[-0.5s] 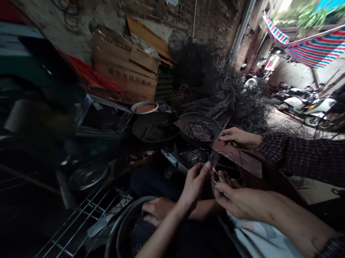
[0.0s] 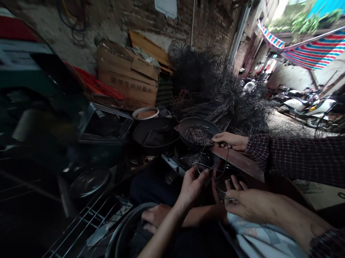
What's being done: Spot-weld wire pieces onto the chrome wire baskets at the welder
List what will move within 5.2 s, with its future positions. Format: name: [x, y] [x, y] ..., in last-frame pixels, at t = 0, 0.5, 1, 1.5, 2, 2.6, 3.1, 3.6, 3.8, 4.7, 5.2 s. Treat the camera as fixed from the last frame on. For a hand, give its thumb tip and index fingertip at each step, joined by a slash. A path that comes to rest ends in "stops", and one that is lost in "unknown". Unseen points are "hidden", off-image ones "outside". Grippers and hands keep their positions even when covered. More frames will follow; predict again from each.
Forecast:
bent wire loop: [209, 159] [161, 182] [125, 232] [130, 228] [130, 229] [131, 229] [129, 231] [131, 226] stops
left hand: [210, 169]/[210, 170] [141, 198]/[149, 191] [109, 242]/[122, 235] [115, 237]/[127, 229] [116, 236]/[128, 229] [116, 238]/[128, 232] [116, 238]/[127, 231] [110, 243]/[123, 235] [110, 243]/[124, 236] stops
right hand: [228, 201]/[222, 206] [168, 186]/[172, 186] [136, 231]/[136, 228] [136, 225]/[140, 221] [137, 225]/[140, 223] [138, 227]/[139, 226] [134, 233]/[135, 232] [145, 212]/[147, 211] [146, 213]/[148, 213] stops

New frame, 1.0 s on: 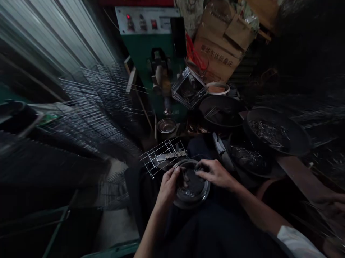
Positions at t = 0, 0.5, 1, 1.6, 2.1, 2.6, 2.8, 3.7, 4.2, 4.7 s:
right hand: [196, 173]/[196, 171] [195, 169]/[197, 169] [195, 170]/[196, 170] [195, 171]/[195, 171] [191, 173]/[192, 173] [201, 165]/[202, 166] [201, 167]/[201, 168] stops

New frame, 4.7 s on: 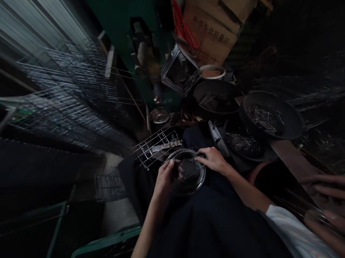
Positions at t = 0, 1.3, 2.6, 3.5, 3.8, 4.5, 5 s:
bent wire loop: [186, 158] [169, 167] [166, 168] [172, 168] [172, 167] [175, 146] [173, 136]
left hand: [176, 160]/[180, 161] [154, 168]/[159, 167] [151, 170]/[158, 170] [161, 169]/[168, 169] [161, 169]/[168, 169] [165, 151]/[171, 150] [163, 139]/[169, 138]
right hand: [195, 158]/[195, 157] [194, 160]/[193, 160] [186, 167]/[187, 168] [182, 165]/[183, 166] [183, 166]/[183, 166] [186, 146]/[186, 147] [184, 135]/[185, 138]

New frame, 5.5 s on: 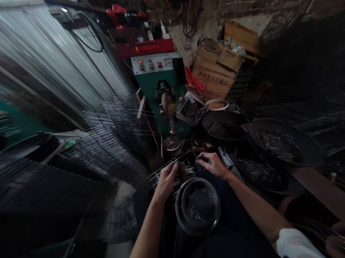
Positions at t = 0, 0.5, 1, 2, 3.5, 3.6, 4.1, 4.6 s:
bent wire loop: [187, 161] [187, 161] [189, 163] [191, 165] [163, 187] [161, 191] [158, 196] [172, 198]
left hand: [179, 163]/[183, 165] [179, 164]/[183, 165] [180, 165]/[184, 166] [182, 167]/[186, 168] [150, 193]/[156, 191] [145, 199]/[150, 197] [143, 205]/[149, 202] [156, 204]/[163, 201]
right hand: [196, 160]/[197, 163] [196, 161]/[197, 163] [198, 163]/[198, 164] [201, 164]/[201, 166] [201, 193]/[200, 192] [202, 199]/[201, 198] [208, 185]/[209, 179] [207, 186]/[209, 181]

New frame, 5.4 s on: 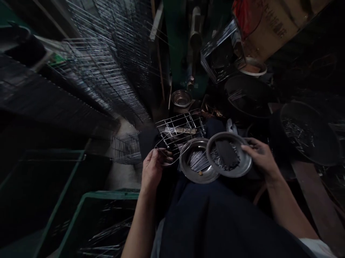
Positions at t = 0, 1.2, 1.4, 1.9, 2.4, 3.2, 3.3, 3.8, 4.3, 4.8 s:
bent wire loop: [172, 150] [179, 147] [177, 147] [169, 147] [171, 149] [171, 150] [171, 149] [171, 150] [170, 150] [166, 149]
small metal bowl of short pins: [229, 155] [206, 162] [204, 161] [202, 161] stops
dark flat block: [227, 153] [227, 153] [227, 153] [227, 153] [227, 153] [205, 154] [205, 154] [202, 157] [201, 157] [199, 153]
left hand: [159, 150]/[165, 150] [164, 148]/[170, 152] [163, 150]/[169, 153] [148, 150]/[156, 154] [151, 150]/[159, 154] [153, 151]/[160, 155] [153, 151]/[160, 154] [153, 152]/[160, 155] [151, 152]/[159, 155] [146, 152]/[156, 155]
right hand: [240, 146]/[239, 141] [219, 151]/[216, 149] [215, 151]/[211, 148] [213, 152]/[211, 149] [211, 152]/[209, 147] [193, 166]/[199, 154] [195, 166]/[200, 155] [198, 166]/[201, 158] [198, 166]/[198, 159] [200, 162]/[198, 160]

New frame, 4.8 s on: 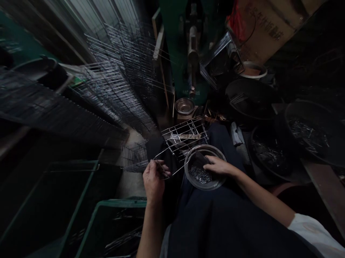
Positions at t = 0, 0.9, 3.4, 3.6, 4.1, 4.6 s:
bent wire loop: [171, 156] [171, 157] [164, 159] [165, 158] [160, 161] [158, 165]
left hand: [153, 160]/[162, 163] [154, 159]/[162, 162] [143, 165]/[159, 162] [145, 163]/[160, 162] [135, 164]/[153, 160] [129, 167]/[146, 160]

